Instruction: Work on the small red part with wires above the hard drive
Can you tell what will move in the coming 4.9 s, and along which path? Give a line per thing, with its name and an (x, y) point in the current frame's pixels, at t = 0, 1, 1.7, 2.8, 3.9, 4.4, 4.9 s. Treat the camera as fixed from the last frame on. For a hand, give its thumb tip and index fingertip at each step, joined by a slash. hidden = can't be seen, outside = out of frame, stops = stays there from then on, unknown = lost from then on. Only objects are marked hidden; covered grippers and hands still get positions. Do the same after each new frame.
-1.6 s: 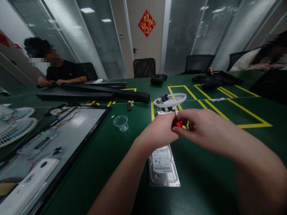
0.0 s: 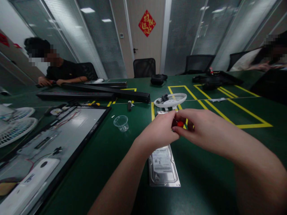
right hand: (176, 126)/(174, 124) (176, 126)/(175, 125) (179, 127)/(173, 127) (179, 126)/(173, 126) (178, 126)/(173, 125) (183, 125)/(174, 126) (182, 124)/(173, 124)

